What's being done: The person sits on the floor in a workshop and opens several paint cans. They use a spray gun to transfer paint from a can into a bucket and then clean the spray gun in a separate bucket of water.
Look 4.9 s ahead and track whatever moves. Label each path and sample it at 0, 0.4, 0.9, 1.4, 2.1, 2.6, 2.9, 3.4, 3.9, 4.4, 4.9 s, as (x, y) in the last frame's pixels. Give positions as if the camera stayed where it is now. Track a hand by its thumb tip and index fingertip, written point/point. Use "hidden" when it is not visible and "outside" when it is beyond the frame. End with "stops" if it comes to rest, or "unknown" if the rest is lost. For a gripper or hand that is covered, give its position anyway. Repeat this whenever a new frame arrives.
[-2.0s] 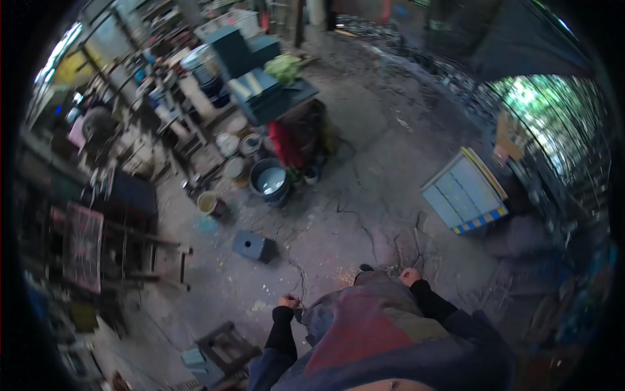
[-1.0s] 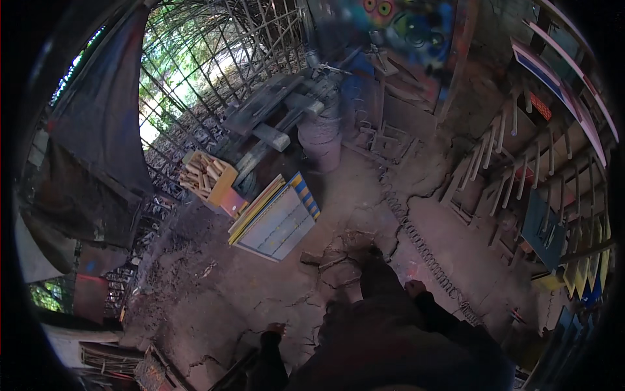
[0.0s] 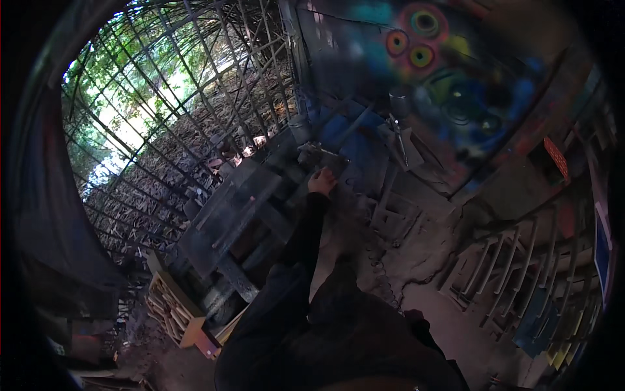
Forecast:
spray gun with dull grey cup: (308, 143) (297, 140) (312, 133) (321, 269) outside outside hidden hidden hidden hidden outside
coiled air hose: (383, 283) (383, 283) (388, 283) (394, 282) outside outside outside outside outside outside outside
left hand: (327, 173)/(327, 171) (304, 149)/(308, 160) (314, 145)/(309, 148) (343, 272)/(338, 267) outside outside outside unknown
right hand: (402, 317)/(404, 316) (409, 316)/(407, 318) (417, 272)/(418, 270) (391, 288)/(386, 285) outside outside outside outside outside outside outside

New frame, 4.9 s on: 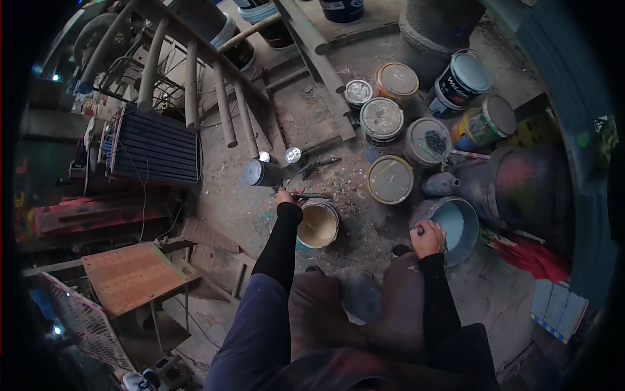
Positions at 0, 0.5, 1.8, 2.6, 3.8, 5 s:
spray gun with dull grey cup: (270, 181) (282, 170) (289, 176) stops
coiled air hose: (420, 233) hidden (433, 300) (437, 319) (402, 329) hidden
left hand: (283, 187)/(287, 187) (294, 168)/(295, 171) (257, 189)/(258, 186) (277, 235)/(276, 237) (350, 293)/(348, 284) (325, 283)/(320, 281)
right hand: (416, 230)/(419, 227) (397, 210)/(396, 204) (428, 287)/(434, 282) (439, 286)/(442, 279) (436, 245)/(439, 236) (320, 168)/(317, 162)

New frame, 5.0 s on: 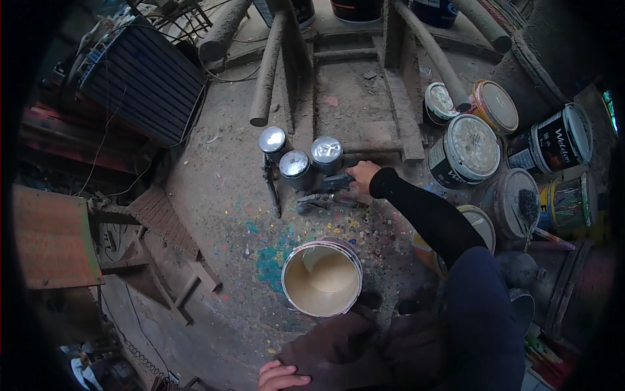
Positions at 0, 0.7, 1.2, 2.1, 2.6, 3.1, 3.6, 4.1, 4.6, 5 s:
spray gun with marked silver cup: (330, 164) (347, 181) (316, 180) (313, 183) (310, 185) (319, 185) (362, 202) (363, 186) (359, 157) (341, 161)
left hand: outside (345, 194)/(356, 192) (311, 200)/(322, 199) (311, 200)/(323, 201) (308, 202)/(321, 203) (319, 203)/(329, 206) (362, 220)/(371, 217) (366, 209)/(375, 207) outside outside/(399, 390)
right hand: (352, 186)/(351, 176) (354, 227)/(361, 217) (421, 103)/(419, 110) (440, 105)/(431, 110) (437, 106)/(430, 110) (424, 105)/(428, 107) (400, 254)/(388, 227) (390, 230)/(389, 219) (384, 189)/(384, 182) (369, 186)/(369, 179)

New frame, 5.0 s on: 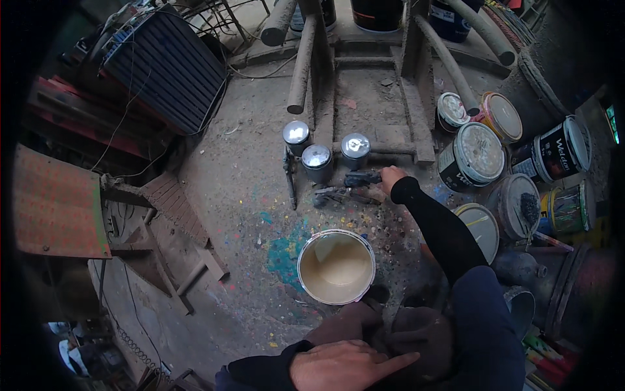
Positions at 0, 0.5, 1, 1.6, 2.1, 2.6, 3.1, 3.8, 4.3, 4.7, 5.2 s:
spray gun with shiny steel cup: (294, 148) (294, 148) (294, 148) (294, 148) (294, 148) (294, 148) (294, 148) (294, 148) (294, 148) (292, 145) (242, 166)
shiny steel spray cup lid: (296, 132) (296, 132) (296, 132) (296, 132) (296, 132) (296, 132) (296, 132) (296, 132) (296, 132) (294, 131) (238, 146)
white paint-stained bucket lid: (480, 151) (480, 151) (480, 151) (480, 151) (480, 151) (480, 151) (478, 150) (508, 116) (501, 117) stops
left hand: outside/(419, 366) outside/(406, 358) (415, 379)/(425, 345) outside/(414, 376) outside/(393, 374) outside/(369, 378) (344, 384)/(347, 370) (346, 381)/(352, 367) (268, 224)/(272, 222) (291, 154)/(284, 161) (236, 174)/(240, 181)
right hand: (382, 185)/(382, 179) (391, 182)/(389, 174) (491, 332)/(481, 334) (489, 385)/(488, 383) (496, 383)/(490, 387) (500, 211)/(497, 207) (474, 174)/(474, 170) (506, 138)/(506, 134) (504, 138)/(505, 137) (510, 213)/(512, 214) (515, 228)/(515, 228)

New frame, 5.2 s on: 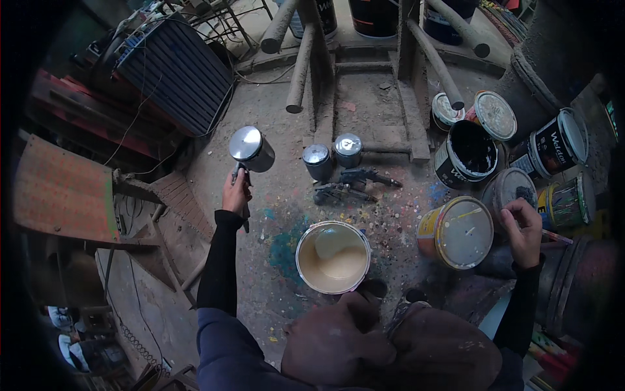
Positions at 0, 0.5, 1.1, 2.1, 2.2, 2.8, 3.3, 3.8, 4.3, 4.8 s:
spray gun with shiny steel cup: (249, 161) (373, 270) (368, 360) (223, 313) (226, 311) (245, 318) (376, 324) (453, 348) (456, 344) (453, 339)
shiny steel spray cup lid: (245, 143) (415, 222) (366, 358) (161, 301) (164, 301) (176, 308) (387, 310) (476, 335) (477, 334) (475, 330)
grey bucket lid with yellow streak: (464, 233) (464, 233) (469, 235) (333, 252) (333, 254) (334, 250) (340, 257) stops
paint scraper: hidden hidden hidden (530, 225) (530, 225) (530, 225) (530, 225) (530, 225) (523, 216) (516, 198)
left hand: (243, 168)/(247, 175) (315, 332)/(333, 299) outside/(352, 365) (219, 340)/(241, 328) (221, 339)/(243, 327) (234, 340)/(260, 328) (343, 366)/(353, 325) (463, 369)/(499, 302) (466, 363)/(497, 297) (462, 359)/(490, 289)
right hand: (505, 214)/(506, 214) (461, 368)/(521, 293) (465, 266)/(467, 254) (358, 282)/(355, 279) (355, 283)/(352, 279) (362, 250)/(367, 247) (414, 360)/(451, 279) (447, 368)/(505, 312) (507, 221)/(510, 214) (504, 209)/(506, 203)

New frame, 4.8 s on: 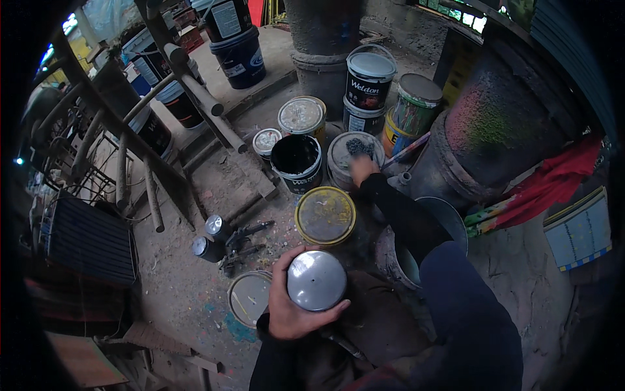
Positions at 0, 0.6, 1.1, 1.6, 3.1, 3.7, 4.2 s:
spray gun with shiny steel cup: (319, 296) (321, 293) (336, 296) (329, 299) (325, 299) (323, 300) (329, 300)
shiny steel spray cup lid: (316, 281) (318, 275) (330, 276) (325, 278) (318, 277) (315, 279) (301, 283)
paint scraper: (359, 154) (352, 161) (363, 234) (395, 218) (429, 211) (359, 257) (358, 165)
left hand: (347, 304)/(302, 249) (347, 297)/(302, 246) (357, 288)/(307, 254) (351, 286)/(303, 259) (342, 286)/(297, 260) (342, 286)/(297, 261) (305, 318)/(296, 252)
right hand: (357, 171)/(356, 165) (350, 156)/(343, 161) (396, 221)/(386, 232) (419, 225)/(406, 230) (409, 228)/(397, 241) (389, 247)/(383, 260) (360, 174)/(361, 174)

